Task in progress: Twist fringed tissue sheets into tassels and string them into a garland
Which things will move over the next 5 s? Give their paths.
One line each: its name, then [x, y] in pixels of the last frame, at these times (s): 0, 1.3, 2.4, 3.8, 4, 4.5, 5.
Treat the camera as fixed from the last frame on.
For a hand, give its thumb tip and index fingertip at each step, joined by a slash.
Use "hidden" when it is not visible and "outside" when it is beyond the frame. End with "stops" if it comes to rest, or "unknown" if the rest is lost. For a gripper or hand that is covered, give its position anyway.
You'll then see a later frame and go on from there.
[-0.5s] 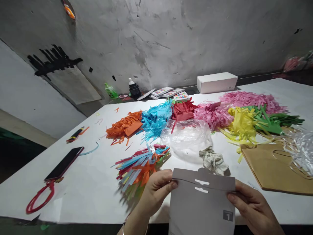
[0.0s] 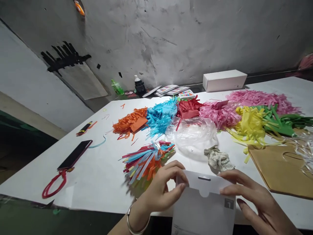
white printed cardboard garland package: [204, 210] [201, 210] [205, 213] hidden [214, 152] stops
folded brown tissue sheets: [283, 170] [283, 170] [283, 170] [283, 170] [283, 170] [257, 165] [241, 167]
left hand: [186, 184]/[189, 186] [193, 175]/[195, 165] [198, 180]/[196, 180] unknown
right hand: [237, 196]/[224, 194] [207, 174]/[197, 168] [205, 181]/[221, 190] [244, 165]/[238, 154] [270, 178]/[265, 172] [276, 180]/[276, 170] [278, 175]/[280, 165]

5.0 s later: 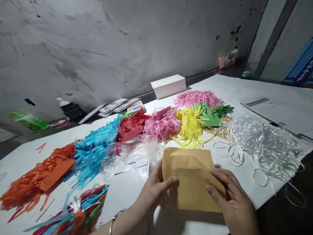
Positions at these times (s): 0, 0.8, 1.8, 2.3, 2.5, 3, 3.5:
white printed cardboard garland package: [126, 196] [126, 196] [126, 196] [119, 232] [123, 232] outside outside
folded brown tissue sheets: [192, 180] [188, 194] [195, 192] [157, 219] outside stops
left hand: [178, 175]/[172, 158] [190, 181]/[190, 185] [190, 179]/[189, 179] [125, 165]/[121, 159] [128, 174]/[122, 162] [91, 213]/[106, 198] outside/[84, 230]
right hand: [210, 185]/[210, 173] [204, 180]/[194, 179] [206, 195]/[203, 194] unknown

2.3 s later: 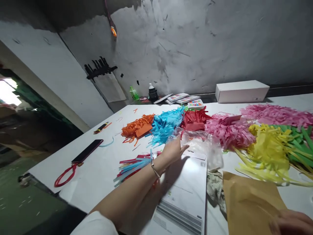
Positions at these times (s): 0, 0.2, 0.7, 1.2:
white printed cardboard garland package: [185, 193] [184, 195] [181, 211] [173, 228]
folded brown tissue sheets: [248, 214] [239, 210] stops
left hand: [190, 147]/[186, 141] [188, 155]/[183, 143] [186, 168]/[186, 164] [177, 178]/[180, 175]

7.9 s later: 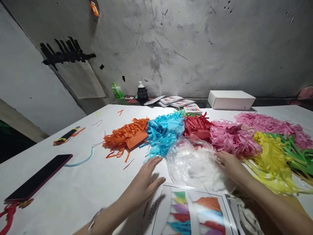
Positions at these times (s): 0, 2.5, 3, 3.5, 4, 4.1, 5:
clear plastic bag: [197, 166] [193, 151] [204, 166] [202, 168] [205, 166] [202, 163] [207, 166]
left hand: [164, 179]/[164, 160] [174, 138]/[166, 119] [192, 167]/[188, 171] [192, 169]/[195, 167] unknown
right hand: [215, 158]/[213, 154] [202, 148]/[203, 132] [224, 170]/[222, 160] [216, 167]/[217, 163] [219, 160]/[214, 153] [211, 173]/[207, 164] [239, 178]/[228, 165]

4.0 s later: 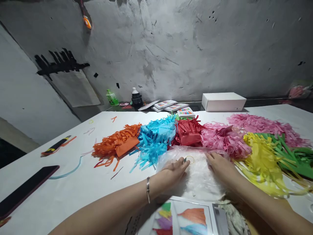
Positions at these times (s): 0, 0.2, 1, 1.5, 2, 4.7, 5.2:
white printed cardboard garland package: [181, 221] [181, 221] [181, 221] outside [184, 189] outside outside
multicolored tassel bundle: hidden hidden hidden hidden [189, 199] outside hidden
right hand: [210, 164]/[205, 158] [201, 179]/[198, 169] [226, 183]/[215, 170] unknown

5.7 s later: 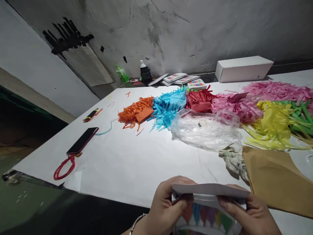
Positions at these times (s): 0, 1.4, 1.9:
white printed cardboard garland package: [208, 212] [203, 219] [198, 214]
left hand: [192, 197]/[196, 191] [204, 212]/[197, 183] [210, 220]/[194, 170]
right hand: [221, 201]/[216, 194] [217, 214]/[198, 198] unknown

